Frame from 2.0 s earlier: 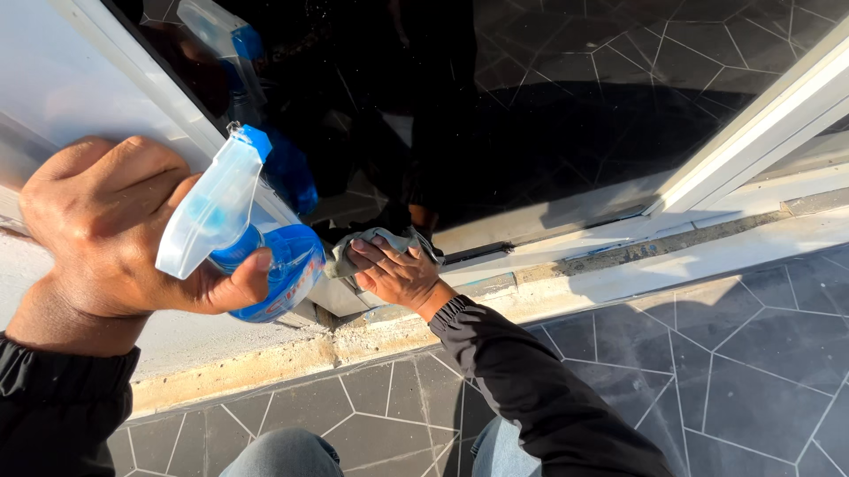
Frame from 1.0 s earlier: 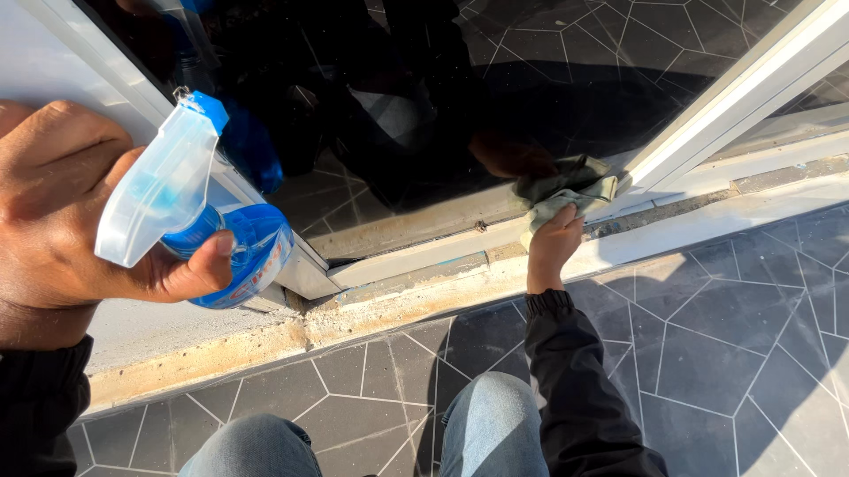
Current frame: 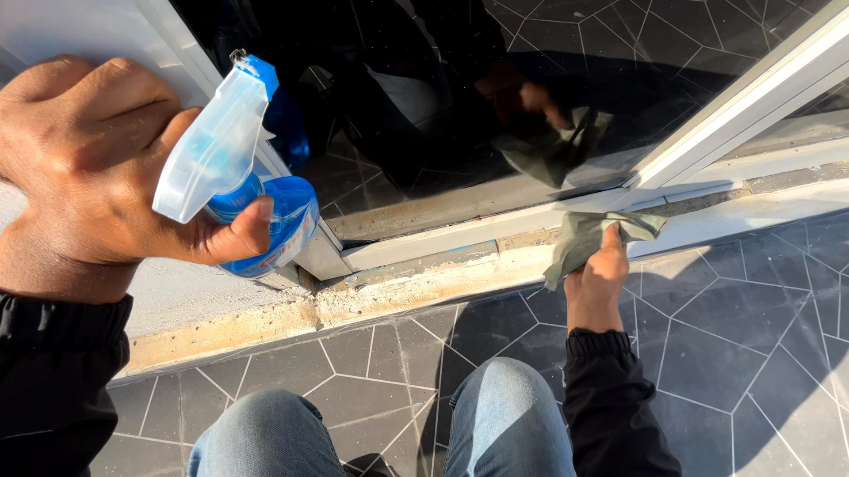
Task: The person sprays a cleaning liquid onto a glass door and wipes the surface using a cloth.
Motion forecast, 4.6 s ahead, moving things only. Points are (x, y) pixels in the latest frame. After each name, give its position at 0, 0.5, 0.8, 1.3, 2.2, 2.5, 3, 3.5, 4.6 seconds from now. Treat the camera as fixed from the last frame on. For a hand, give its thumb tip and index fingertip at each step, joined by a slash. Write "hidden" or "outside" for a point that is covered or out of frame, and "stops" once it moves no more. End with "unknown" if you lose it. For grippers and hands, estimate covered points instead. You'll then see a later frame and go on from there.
blue spray bottle: (248, 209) (252, 205) (251, 206) (250, 198) (246, 203) (250, 201) (258, 192) (243, 193) (260, 202)
gray-green cloth: (592, 238) (597, 220) (577, 235) (617, 175) (560, 185) (408, 218) (564, 179) (564, 145) (589, 229)
left hand: (259, 200)/(200, 123) (258, 206)/(205, 123) (261, 207)/(194, 126) (270, 194)/(198, 119) (247, 199)/(196, 131) (262, 192)/(203, 126) (274, 192)/(229, 102) (269, 197)/(194, 124) (287, 189)/(213, 122)
right hand: (615, 228)/(603, 216) (684, 234)/(635, 179) (632, 225)/(604, 198) (613, 187)/(612, 175) (561, 187)/(584, 180) (396, 223)/(427, 208) (603, 175)/(603, 164) (545, 155)/(604, 137) (617, 221)/(609, 198)

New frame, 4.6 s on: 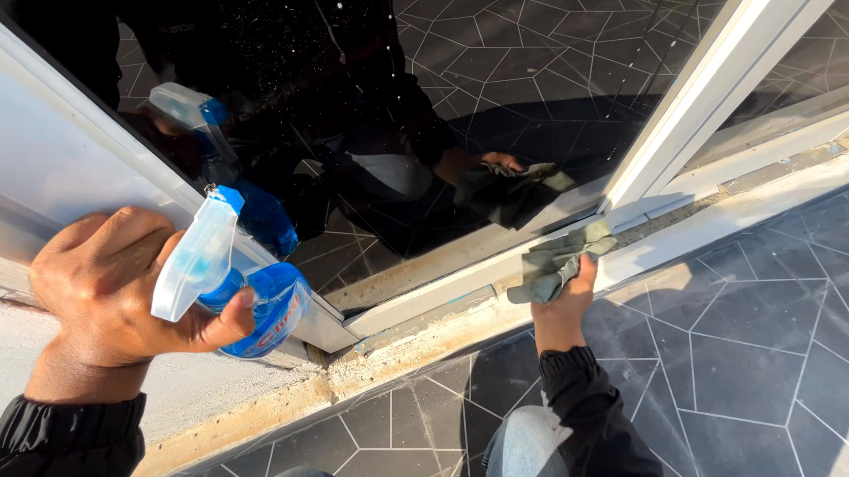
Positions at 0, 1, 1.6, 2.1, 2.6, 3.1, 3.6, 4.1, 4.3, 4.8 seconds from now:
blue spray bottle: (239, 291) (230, 288) (234, 295) (321, 290) (472, 265) (276, 355) (33, 305) (50, 289) (65, 275) (98, 276)
gray-green cloth: (562, 260) (377, 298) (536, 234) (436, 315) (612, 281) (637, 230) (665, 83) (362, 282) (473, 236) (323, 225)
left hand: (258, 277)/(196, 236) (253, 287)/(206, 242) (255, 284)/(199, 238) (344, 288)/(330, 222) (522, 215)/(501, 207) (285, 300)/(274, 298) (10, 231)/outside (26, 229)/outside (48, 249)/(9, 185) (94, 255)/(44, 203)
right hand: (586, 248)/(574, 228) (370, 325)/(349, 315) (519, 236)/(548, 221) (464, 307)/(458, 295) (640, 277)/(624, 260) (670, 221)/(668, 204) (675, 75)/(700, 49) (352, 310)/(341, 281) (466, 241)/(502, 218) (309, 260)/(306, 227)

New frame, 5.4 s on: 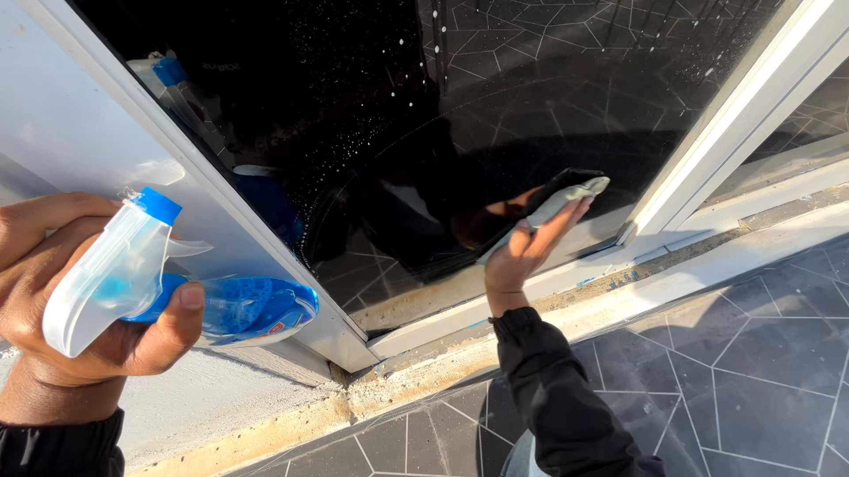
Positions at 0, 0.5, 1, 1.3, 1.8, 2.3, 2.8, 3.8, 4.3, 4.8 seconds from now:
blue spray bottle: (192, 294) (198, 290) (203, 298) (279, 326) (425, 267) (220, 332) (142, 362) (49, 373) (93, 315) (130, 298)
gray-green cloth: (550, 212) (517, 274) (455, 159) (420, 265) (628, 190) (355, 228) outside (231, 59) (408, 270) (565, 275)
left hand: (199, 271)/(156, 229) (199, 278)/(164, 237) (199, 274)/(155, 222) (287, 296)/(297, 249) (467, 196)/(457, 173) (211, 218)/(238, 260) (111, 267)/(142, 248) (47, 299)/(16, 264) (88, 241)/(34, 118) (145, 243)/(79, 150)
right hand: (524, 224)/(578, 198) (527, 262)/(555, 261) (431, 187)/(478, 143) (401, 292)/(420, 261) (661, 167)/(693, 160) (312, 262)/(280, 234) outside (230, 18)/outside (408, 276)/(403, 265) (536, 269)/(574, 248)

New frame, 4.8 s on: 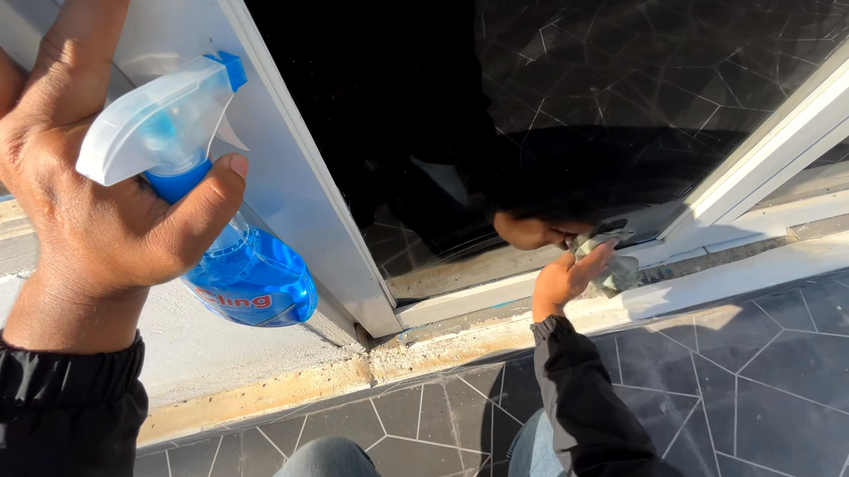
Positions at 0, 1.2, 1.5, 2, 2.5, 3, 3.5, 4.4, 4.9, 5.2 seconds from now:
blue spray bottle: (219, 225) (211, 229) (205, 233) (183, 237) (216, 229) (220, 225) (224, 226) (228, 223) (213, 243) (179, 267)
gray-green cloth: (605, 262) (610, 210) (400, 281) (605, 235) (622, 164) (412, 271) (579, 239) (528, 264) (687, 151) (506, 55)
left hand: (236, 172)/(185, 68) (232, 178)/(212, 182) (220, 185)/(207, 188) (194, 183)/(183, 181) (229, 184)/(214, 176) (222, 172)/(206, 158) (235, 177)/(215, 166) (244, 158)/(200, 33) (204, 146)/(146, 9) (178, 176)/outside
right hand: (574, 254)/(617, 236) (614, 203)/(661, 197) (387, 299)/(380, 277) (607, 231)/(653, 224) (639, 151)/(705, 129) (397, 290)/(392, 268) (587, 227)/(629, 216) (541, 259)/(567, 240) (767, 123)/(772, 131) (481, 87)/outside

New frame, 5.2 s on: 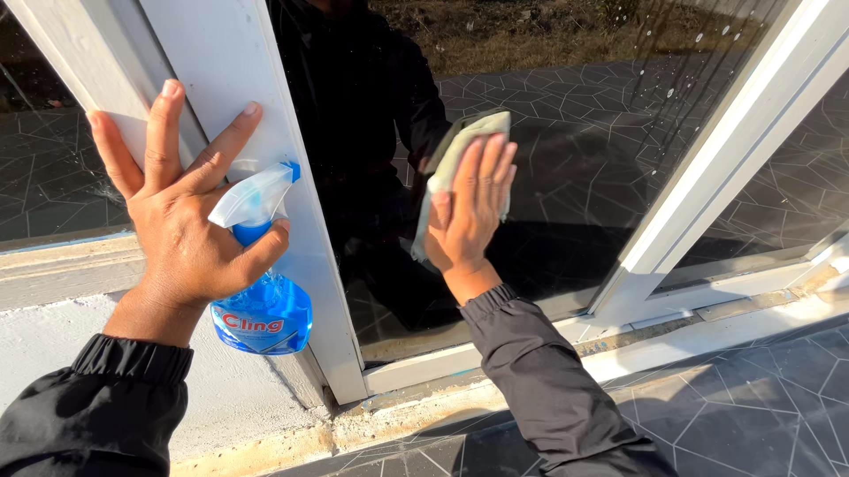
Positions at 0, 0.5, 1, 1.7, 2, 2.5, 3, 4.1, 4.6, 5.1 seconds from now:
blue spray bottle: (259, 276) (260, 279) (251, 279) (243, 291) (237, 291) (257, 216) (279, 214) (259, 226) (250, 223) (263, 220)
gray-green cloth: (458, 172) (487, 299) (625, 184) (379, 255) (373, 248) outside (610, 239) (403, 79) outside outside
left hand: (272, 223)/(264, 132) (275, 227)/(278, 147) (267, 218)/(269, 170) (254, 240)/(274, 203) (249, 235)/(267, 197) (269, 151)/(278, 102) (294, 142)/(290, 61) (271, 159)/(257, 84) (266, 160)/(249, 103) (276, 159)/(262, 104)
right hand: (443, 189)/(479, 140) (476, 300)/(504, 275) (666, 160)/(697, 152) (342, 284)/(336, 250) (365, 289)/(338, 259) outside (625, 223)/(671, 208) (335, 129)/(287, 74) outside outside

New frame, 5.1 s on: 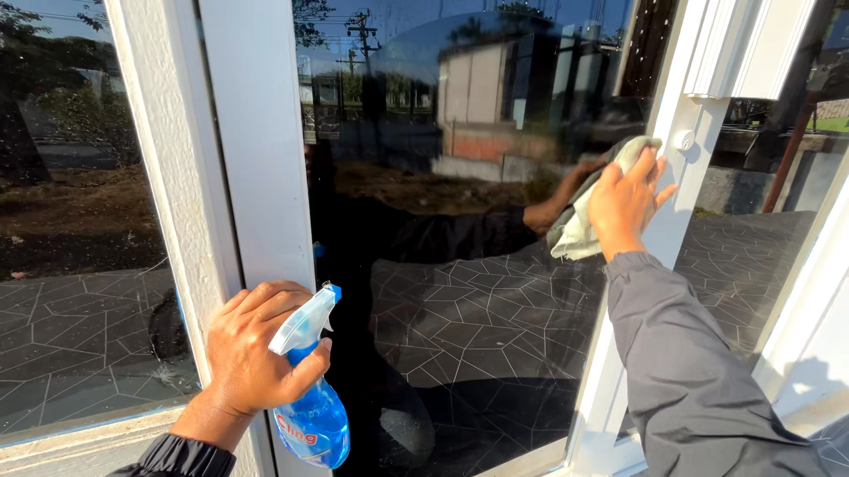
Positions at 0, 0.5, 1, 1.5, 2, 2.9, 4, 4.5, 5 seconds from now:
blue spray bottle: (309, 387) (296, 340) (292, 314) (299, 309) (294, 308) (309, 304) (296, 297) (289, 305) (292, 298)
gray-green cloth: (597, 201) (596, 314) (581, 201) (620, 169) (586, 321) (538, 370) (387, 305) (427, 473) (479, 463)
left hand: (321, 345)/(316, 311) (317, 283)/(312, 230) (309, 254)/(309, 197) (309, 250)/(306, 196) (303, 269)/(306, 206) (311, 264)/(313, 204) (294, 256)/(299, 199) (281, 264)/(287, 214) (297, 264)/(297, 203)
right hand: (615, 165)/(648, 147) (593, 288)/(626, 266) (570, 189)/(589, 152) (627, 143)/(644, 111) (589, 310)/(600, 288) (582, 338)/(596, 337) (353, 341)/(324, 316) outside (466, 462)/(488, 437)

